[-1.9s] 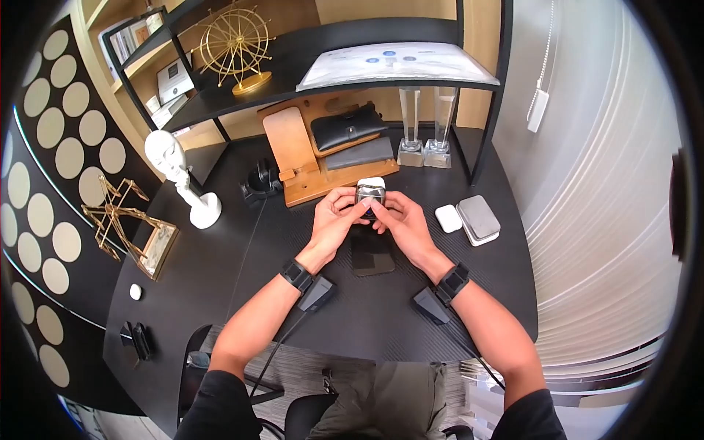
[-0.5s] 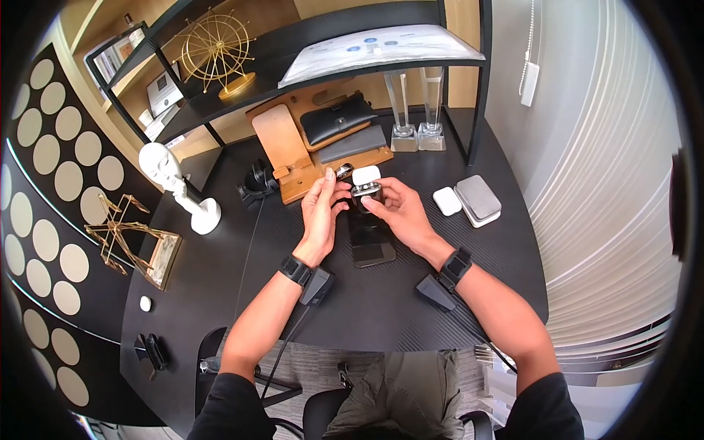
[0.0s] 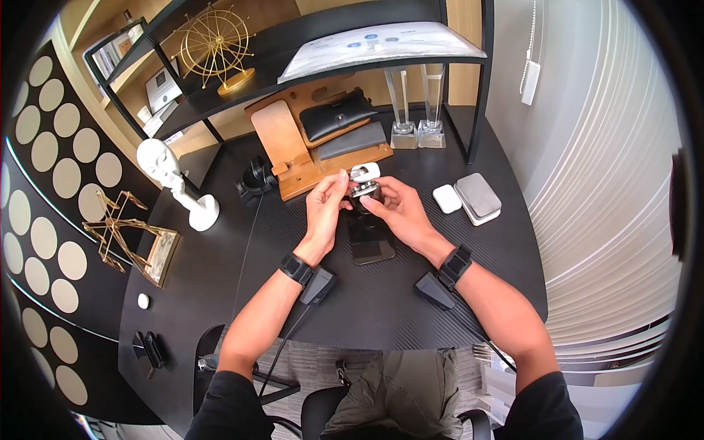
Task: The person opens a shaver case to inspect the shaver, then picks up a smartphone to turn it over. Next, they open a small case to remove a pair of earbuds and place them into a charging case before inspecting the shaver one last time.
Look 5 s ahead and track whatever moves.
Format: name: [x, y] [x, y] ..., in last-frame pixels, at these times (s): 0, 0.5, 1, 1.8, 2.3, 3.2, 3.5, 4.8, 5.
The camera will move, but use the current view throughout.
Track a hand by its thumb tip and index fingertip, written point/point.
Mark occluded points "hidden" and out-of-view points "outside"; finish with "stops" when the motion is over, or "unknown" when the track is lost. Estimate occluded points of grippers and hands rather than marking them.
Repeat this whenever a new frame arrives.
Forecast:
shaver cap: [359, 173] [372, 181] [370, 183] [353, 172] [359, 177] [369, 184] [351, 173] [369, 183] [369, 184]
left hand: [341, 175]/[352, 178] [360, 185]/[362, 180] [360, 185]/[363, 184] [338, 174]/[351, 177] [348, 178]/[358, 181] [362, 188]/[364, 184] [344, 176]/[351, 175] [361, 187]/[365, 185] [358, 186]/[362, 184]

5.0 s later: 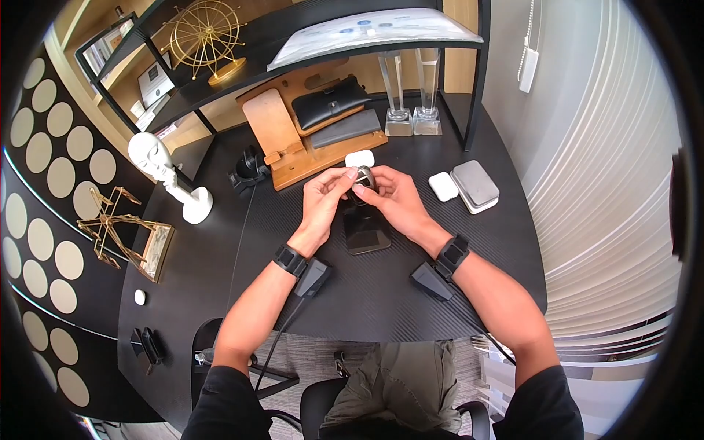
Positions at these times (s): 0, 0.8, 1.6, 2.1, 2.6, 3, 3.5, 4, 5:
shaver cap: [363, 172] [341, 159] [362, 166] [359, 169] [359, 169] [374, 156] [357, 171] [355, 171] [353, 166]
left hand: [352, 174]/[356, 172] [331, 160]/[343, 172] [361, 184]/[363, 175] [359, 183]/[360, 168] [362, 184]/[363, 168] [361, 186]/[361, 171] [361, 187]/[362, 171] [360, 184]/[361, 169] [351, 175]/[353, 167]
right hand: [356, 189]/[355, 176] [351, 184]/[355, 172] [370, 169]/[365, 175] [378, 160]/[366, 164] [370, 168]/[365, 165] [388, 154]/[377, 157] [369, 170]/[363, 161] [369, 171]/[363, 166] [357, 185]/[356, 171]

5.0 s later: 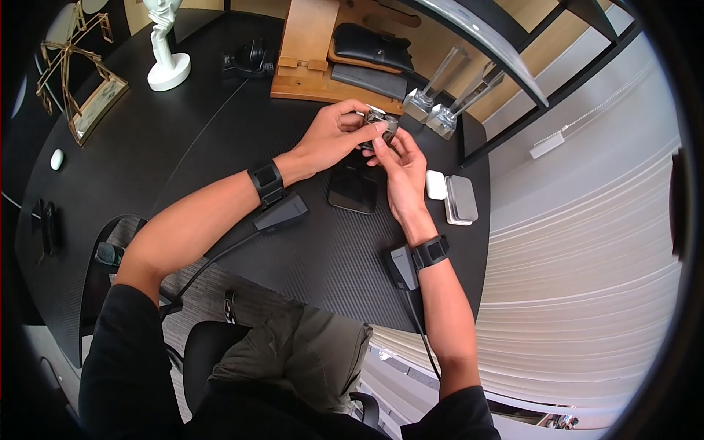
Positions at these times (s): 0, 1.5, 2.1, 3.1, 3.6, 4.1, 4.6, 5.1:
shaver cap: [383, 119] [389, 121] [391, 125] [390, 128] [384, 115] [391, 131] [389, 128] [389, 124]
left hand: [380, 127]/[379, 119] [379, 114]/[381, 115] [383, 119]/[383, 119] [384, 125]/[383, 124] [375, 108]/[377, 112] [384, 129]/[385, 125] [382, 124]/[382, 124] [381, 119]/[380, 119]

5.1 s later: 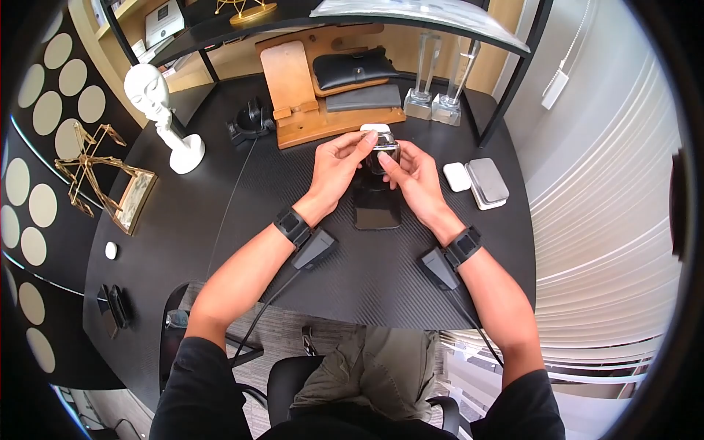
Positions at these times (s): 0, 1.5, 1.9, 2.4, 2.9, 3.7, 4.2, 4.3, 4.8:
left hand: [372, 138]/[376, 136] [381, 147]/[381, 137] [384, 151]/[385, 138] [383, 151]/[384, 139] [383, 151]/[384, 139] [384, 151]/[384, 140] [374, 140]/[374, 136] [373, 142]/[375, 138] [368, 135]/[374, 134]
right hand: [380, 157]/[380, 149] [397, 142]/[389, 143] [398, 144]/[392, 141] [399, 143]/[393, 142] [405, 140]/[391, 143] [400, 144]/[390, 143] [382, 155]/[381, 147] [379, 159]/[379, 150] [380, 162]/[379, 151]

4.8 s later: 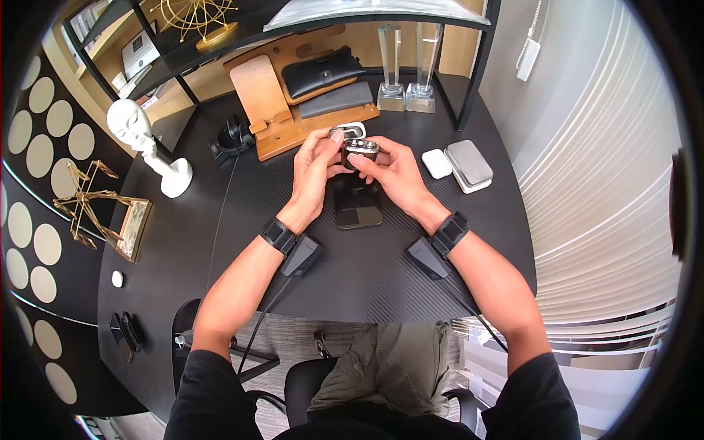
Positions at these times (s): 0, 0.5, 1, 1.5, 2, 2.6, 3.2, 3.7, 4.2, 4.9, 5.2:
small metallic shaver: [360, 153] [363, 152] [357, 146] [361, 149] [355, 145] [357, 148] [365, 159] [364, 151] [356, 155] [396, 145] [395, 139]
shaver cap: [347, 132] [361, 141] [358, 134] [360, 139] hidden hidden hidden hidden hidden hidden hidden
left hand: [337, 136]/[345, 134] [353, 146]/[356, 137] [347, 142]/[347, 139] [366, 161]/[359, 136] [352, 143]/[353, 136] [350, 143]/[356, 141] [352, 151]/[351, 142] [343, 144]/[350, 141] [341, 140]/[346, 142] [309, 139]/[321, 139] [308, 140]/[320, 139]
right hand: [353, 161]/[352, 149] [352, 159]/[354, 152] [356, 156]/[364, 134] [375, 135]/[370, 136] [364, 145]/[362, 131] [362, 148]/[359, 136] [362, 145]/[356, 146] [358, 149]/[359, 139] [360, 151]/[359, 134] [386, 152]/[392, 135] [349, 175]/[371, 156]

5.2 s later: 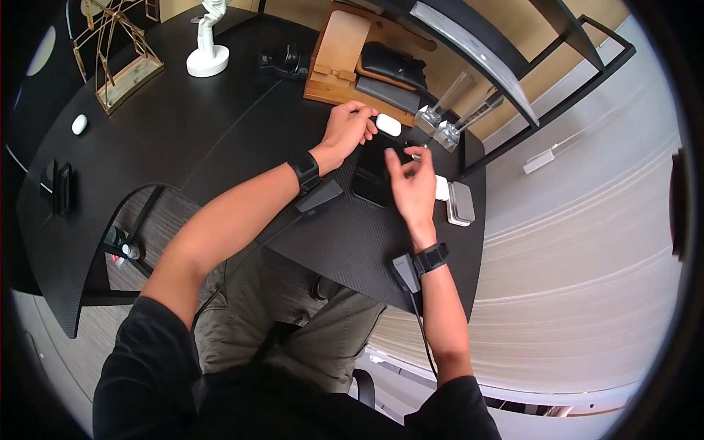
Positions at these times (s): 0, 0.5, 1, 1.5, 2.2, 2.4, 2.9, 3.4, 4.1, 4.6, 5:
black smartphone: [376, 170] [377, 170] [406, 125] [405, 127] [400, 132] [398, 129] [399, 129] [402, 130] [395, 137] [391, 144] [389, 147]
left hand: [370, 110]/[377, 115] [377, 117]/[382, 122] [398, 120]/[398, 135] [390, 110]/[404, 123] [382, 111]/[396, 132] [381, 109]/[395, 130] [381, 110]/[394, 127] [383, 107]/[399, 130] [388, 109]/[405, 127] [394, 110]/[411, 129] [389, 110]/[405, 129]
right hand: [389, 156]/[408, 154] [363, 185]/[398, 197] [410, 150]/[405, 133] [409, 151]/[403, 135] [406, 149]/[400, 135] [405, 149]/[397, 137] [407, 148]/[397, 136] [424, 145]/[399, 137] [425, 146]/[398, 136] [425, 145]/[402, 133] [427, 143]/[390, 142]

